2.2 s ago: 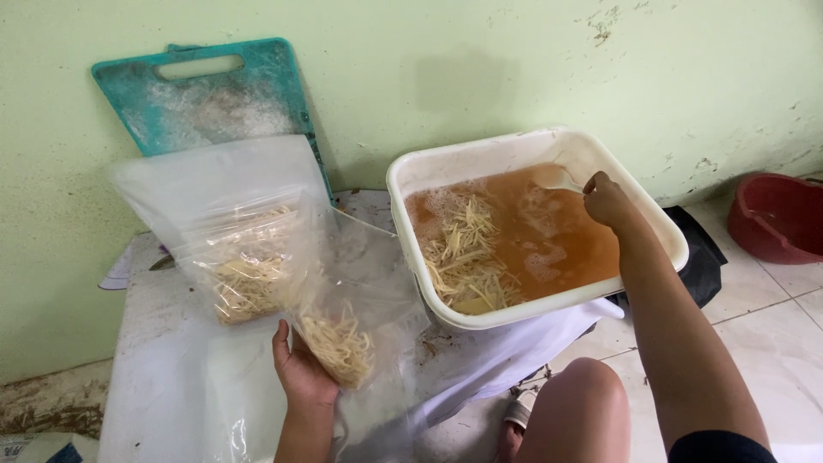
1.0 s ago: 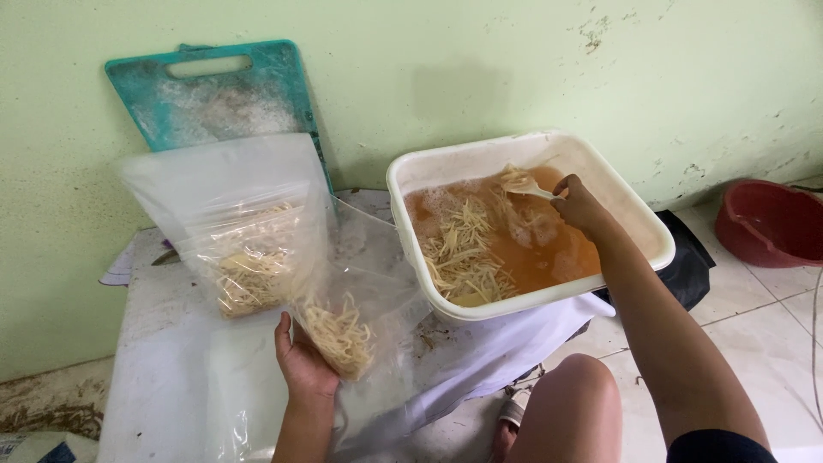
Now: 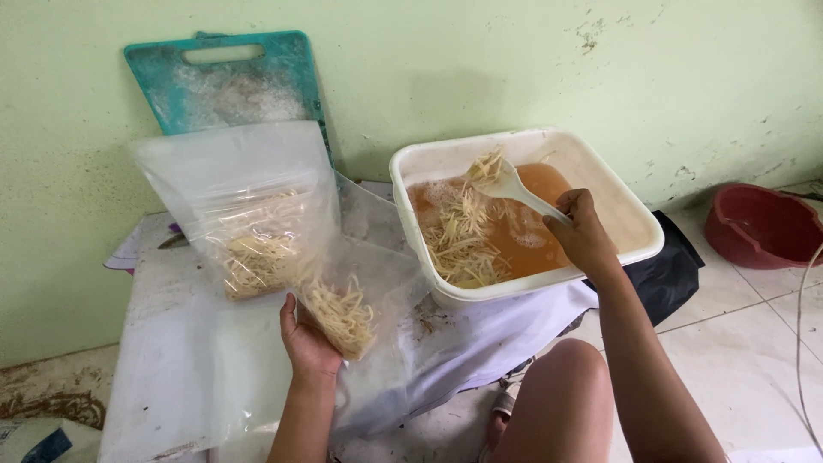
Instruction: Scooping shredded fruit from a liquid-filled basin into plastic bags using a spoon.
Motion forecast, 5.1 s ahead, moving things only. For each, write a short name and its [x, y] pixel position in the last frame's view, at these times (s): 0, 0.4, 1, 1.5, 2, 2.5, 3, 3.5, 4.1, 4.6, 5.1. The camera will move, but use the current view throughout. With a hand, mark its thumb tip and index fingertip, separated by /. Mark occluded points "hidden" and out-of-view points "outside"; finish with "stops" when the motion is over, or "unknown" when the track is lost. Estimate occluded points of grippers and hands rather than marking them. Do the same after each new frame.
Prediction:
white plastic spoon: [517, 190] [519, 191] [522, 194] [521, 193] [522, 192] [522, 193] [549, 201] [596, 251] [523, 204] [516, 175] [540, 170]
right hand: [548, 219]/[561, 204] [544, 225]/[556, 210] [551, 231]/[561, 211] [552, 229]/[561, 213] [552, 231]/[563, 214] [551, 230]/[561, 216] [576, 217]/[587, 204] [594, 243]/[603, 242] [532, 209]/[535, 204] [531, 183]/[539, 182] [551, 193]/[558, 188]

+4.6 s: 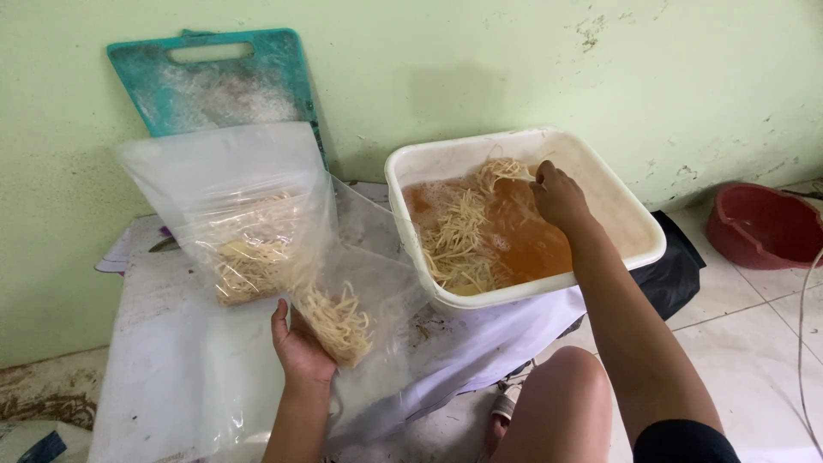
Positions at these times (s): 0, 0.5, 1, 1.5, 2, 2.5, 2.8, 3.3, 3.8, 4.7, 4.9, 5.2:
white plastic spoon: [519, 177] [544, 173] [537, 200] [547, 199] [550, 195] [538, 207] [534, 209] [503, 220] [469, 206] [440, 197] [443, 196] [446, 190]
right hand: [534, 186]/[542, 185] [556, 197]/[563, 191] [551, 228]/[557, 208] [556, 228]/[565, 208] [562, 227]/[571, 207] [552, 230]/[561, 216] [554, 233]/[559, 217] [539, 239]/[541, 224] [487, 214]/[483, 199] [465, 202]/[471, 196] [471, 199]/[476, 195] [476, 194]/[481, 190]

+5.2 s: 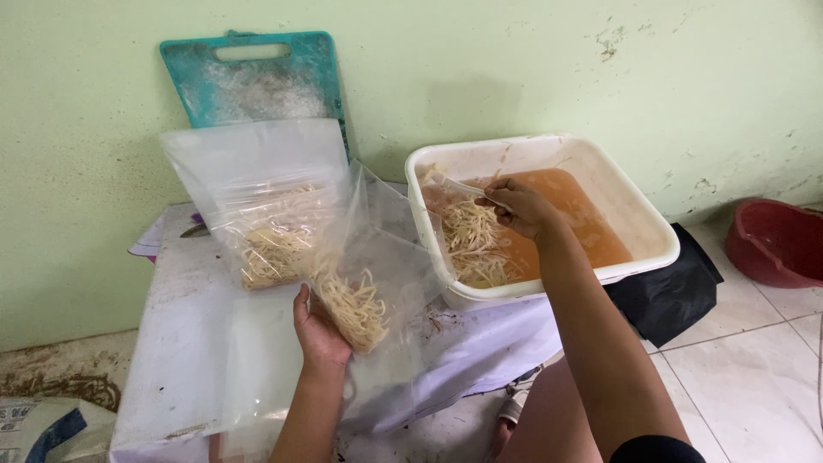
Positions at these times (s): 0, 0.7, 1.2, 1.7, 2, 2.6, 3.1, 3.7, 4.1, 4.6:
white plastic spoon: [458, 186] [456, 185] [460, 188] [473, 163] [487, 147] [378, 261] [383, 238] [364, 278] [364, 280] [379, 275]
right hand: [487, 190]/[492, 187] [484, 193]/[489, 185] [478, 205]/[482, 183] [505, 181]/[508, 165] [546, 178]/[540, 145] [416, 259]/[399, 245] [423, 227]/[408, 210] [390, 257]/[381, 251] [381, 266]/[381, 264] [416, 252]/[394, 246]

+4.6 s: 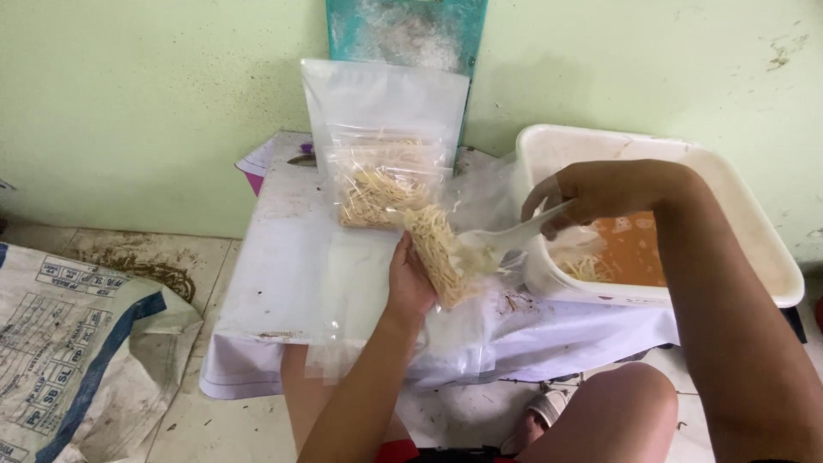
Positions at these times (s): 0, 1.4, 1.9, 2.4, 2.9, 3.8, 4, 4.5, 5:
white plastic spoon: [504, 239] [513, 204] [506, 237] [542, 204] [650, 201] [648, 198] [668, 200] [599, 217] [692, 186]
left hand: [406, 232]/[422, 226] [420, 243]/[427, 230] [420, 241]/[426, 229] [417, 237]/[427, 228] [414, 236]/[431, 235] [420, 233]/[424, 227] [418, 231]/[423, 226] stops
right hand: [554, 225]/[524, 215] [563, 206]/[546, 198] [557, 226]/[535, 223] [605, 206]/[586, 194] [702, 234]/[691, 219] [659, 233]/[659, 220] [670, 237]/[672, 222] [629, 246]/[614, 229] [692, 206]/[696, 194]

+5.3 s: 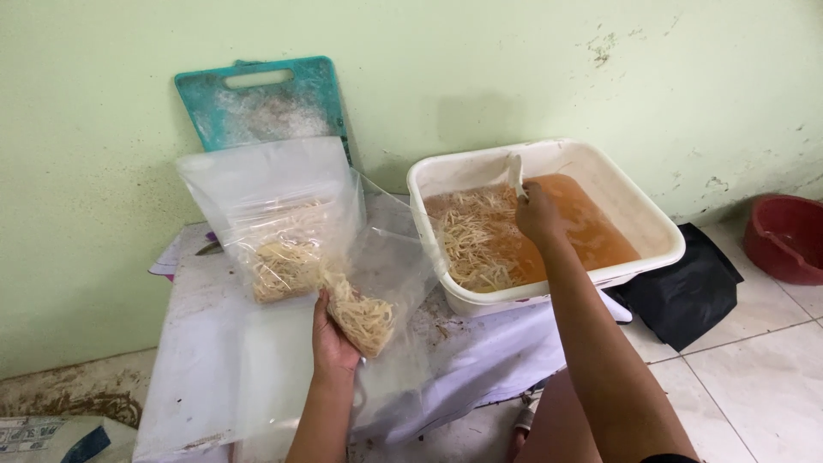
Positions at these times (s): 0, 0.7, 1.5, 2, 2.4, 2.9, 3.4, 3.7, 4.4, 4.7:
white plastic spoon: [517, 177] [528, 178] [514, 176] [530, 181] [481, 195] [440, 203] [573, 199] [631, 237] [611, 250] [602, 244]
right hand: [520, 197]/[523, 187] [533, 198]/[536, 186] [520, 193]/[523, 184] [541, 200]/[538, 188] [498, 216]/[493, 202] [465, 214]/[453, 205] [598, 199]/[599, 189] [667, 202]/[665, 207] [630, 250]/[627, 244] [631, 237]/[628, 235]

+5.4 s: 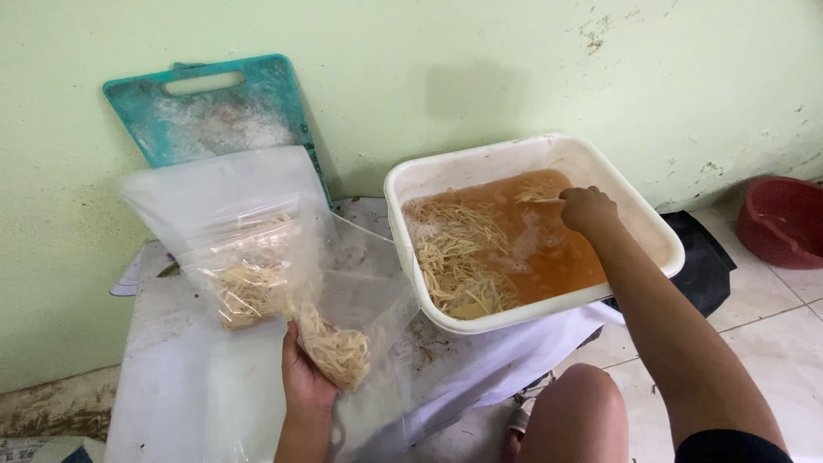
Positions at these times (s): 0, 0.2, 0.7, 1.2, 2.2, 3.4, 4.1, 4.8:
white plastic spoon: [544, 199] [544, 187] [536, 179] [464, 237] [458, 239] [461, 231] [480, 209] [347, 298]
right hand: [574, 212]/[562, 199] [575, 198]/[570, 187] [555, 198]/[565, 185] [487, 243]/[490, 234] [484, 248]/[487, 239] [483, 250]/[488, 233] [505, 228]/[512, 215] [378, 295]/[377, 272]

